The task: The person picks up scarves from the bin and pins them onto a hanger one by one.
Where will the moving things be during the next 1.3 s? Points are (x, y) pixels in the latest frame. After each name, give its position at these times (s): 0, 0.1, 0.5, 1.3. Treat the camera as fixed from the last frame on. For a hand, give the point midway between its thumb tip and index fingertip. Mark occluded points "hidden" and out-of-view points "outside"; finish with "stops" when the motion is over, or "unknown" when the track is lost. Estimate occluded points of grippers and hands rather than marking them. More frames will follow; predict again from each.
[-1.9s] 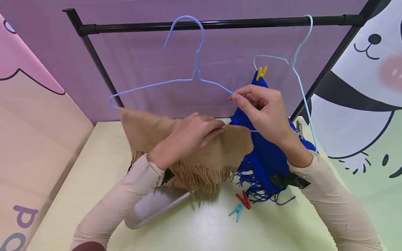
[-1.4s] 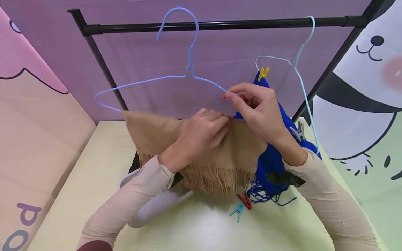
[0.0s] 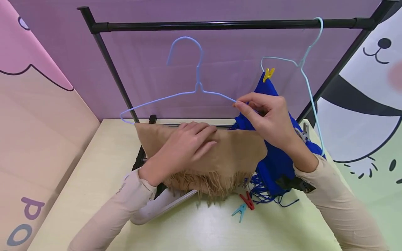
periwinkle blue wire hanger: (199, 89) (198, 89) (203, 88) (212, 87)
left hand: (222, 135) (229, 137) (232, 138) (185, 120)
right hand: (243, 107) (243, 107) (248, 106) (256, 106)

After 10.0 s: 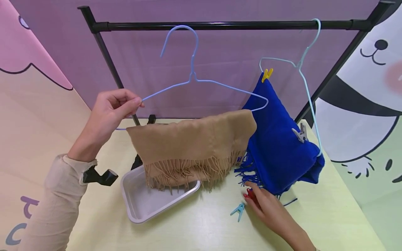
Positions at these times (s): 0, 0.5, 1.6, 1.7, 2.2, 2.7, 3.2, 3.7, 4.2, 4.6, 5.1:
red clothespin: (249, 194) (251, 189) (234, 176) (233, 174) (226, 169) (219, 166) (204, 161) (187, 153) (175, 145) (163, 138) (154, 126)
right hand: (250, 190) (254, 185) (239, 175) (238, 174) (234, 167) (227, 165) (212, 160) (195, 154) (185, 146) (174, 140) (167, 128)

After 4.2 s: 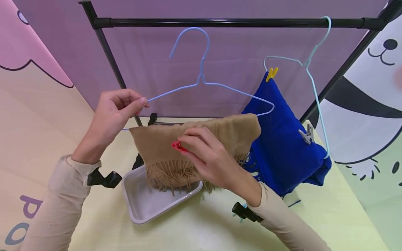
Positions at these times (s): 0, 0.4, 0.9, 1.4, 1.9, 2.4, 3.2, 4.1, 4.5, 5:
periwinkle blue wire hanger: (201, 82) (202, 81) (203, 81) (202, 77) (199, 70) (198, 73) (199, 78) (198, 80) (196, 80) (195, 81)
tan fringed scarf: (195, 150) (196, 150) (196, 150) (196, 148) (194, 138) (195, 144) (192, 146) stops
red clothespin: (179, 146) (167, 138) (157, 127) (146, 127) (139, 125) (144, 129) (142, 126) stops
right hand: (188, 146) (178, 140) (170, 128) (155, 128) (151, 125) (153, 129) (173, 135) (194, 151) (206, 157) (220, 170)

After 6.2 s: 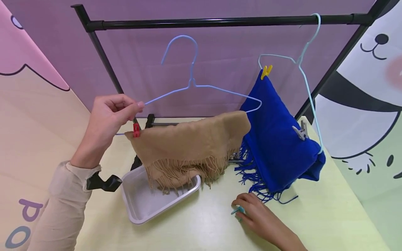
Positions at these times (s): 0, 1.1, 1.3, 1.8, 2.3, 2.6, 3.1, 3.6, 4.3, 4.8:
periwinkle blue wire hanger: (192, 85) (191, 87) (191, 87) (192, 88) (191, 89) (192, 88) (192, 88) (191, 88) (193, 92) (198, 98)
turquoise clothespin: (239, 210) (240, 205) (240, 205) (244, 199) (244, 193) (247, 187) (252, 178) (254, 170) (262, 151) (252, 129)
right hand: (239, 208) (241, 203) (242, 199) (246, 195) (250, 189) (252, 184) (257, 175) (261, 168) (269, 150) (259, 129)

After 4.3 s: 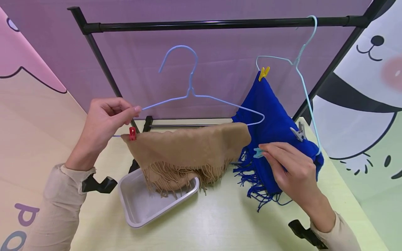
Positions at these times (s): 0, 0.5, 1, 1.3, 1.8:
periwinkle blue wire hanger: (190, 94) (195, 99) (198, 104) (198, 103) (196, 102)
turquoise clothespin: (259, 153) (249, 131) (244, 134) (245, 131) (246, 131)
right hand: (266, 151) (256, 131) (251, 133) (251, 131) (263, 125)

